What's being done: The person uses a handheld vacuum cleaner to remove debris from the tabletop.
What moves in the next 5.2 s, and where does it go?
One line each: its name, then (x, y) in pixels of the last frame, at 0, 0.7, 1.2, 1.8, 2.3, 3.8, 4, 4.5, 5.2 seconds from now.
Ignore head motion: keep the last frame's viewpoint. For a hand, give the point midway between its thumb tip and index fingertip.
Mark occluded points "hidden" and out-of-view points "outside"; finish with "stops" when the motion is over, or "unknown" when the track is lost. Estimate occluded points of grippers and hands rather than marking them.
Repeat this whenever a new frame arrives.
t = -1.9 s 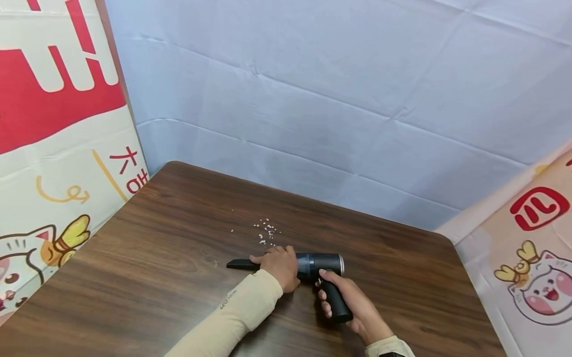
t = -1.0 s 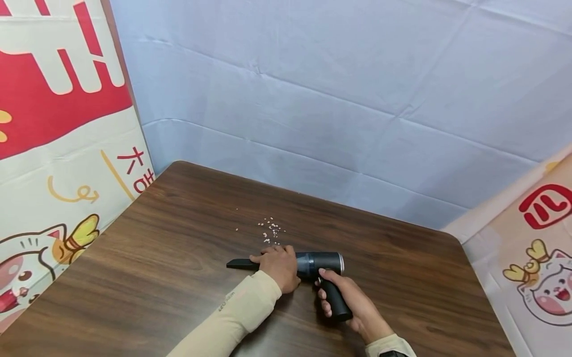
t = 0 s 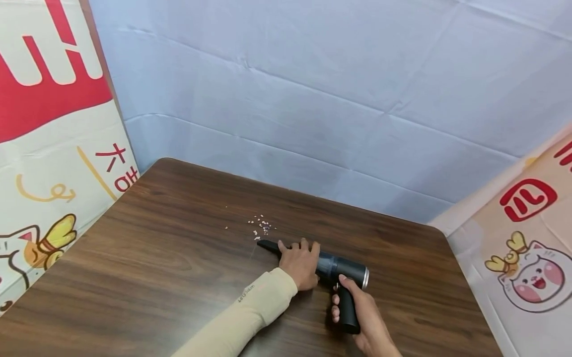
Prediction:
left hand: (324, 259) (319, 255) (317, 253) (325, 263) (331, 263) (320, 248) (323, 251) (332, 256) (326, 249)
right hand: (343, 283) (336, 279) (333, 276) (345, 288) (349, 287) (334, 272) (338, 275) (349, 280) (341, 272)

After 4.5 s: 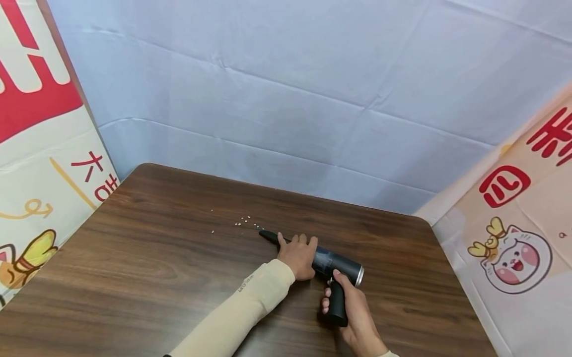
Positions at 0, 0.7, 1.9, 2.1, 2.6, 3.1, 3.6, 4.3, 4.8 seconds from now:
black handheld vacuum cleaner: (329, 263) (321, 257) (309, 250) (308, 249) (311, 251) (314, 259) (308, 257) (302, 252) (303, 251)
left hand: (321, 253) (315, 247) (303, 240) (302, 238) (304, 242) (306, 249) (301, 248) (297, 241) (298, 241)
right hand: (337, 276) (329, 269) (316, 261) (315, 260) (318, 262) (323, 272) (319, 270) (311, 263) (310, 261)

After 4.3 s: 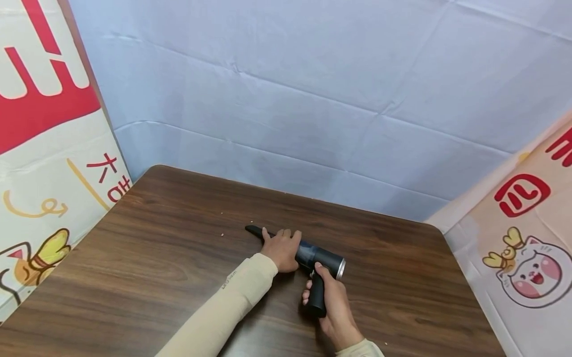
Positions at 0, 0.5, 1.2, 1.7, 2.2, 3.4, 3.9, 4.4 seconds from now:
black handheld vacuum cleaner: (311, 257) (313, 256) (299, 257) (291, 254) (286, 246) (292, 243) (302, 251) (308, 251)
left hand: (306, 246) (307, 245) (291, 251) (285, 247) (281, 238) (288, 236) (295, 245) (301, 246)
right hand: (320, 268) (320, 267) (311, 270) (302, 267) (295, 257) (300, 254) (316, 261) (323, 263)

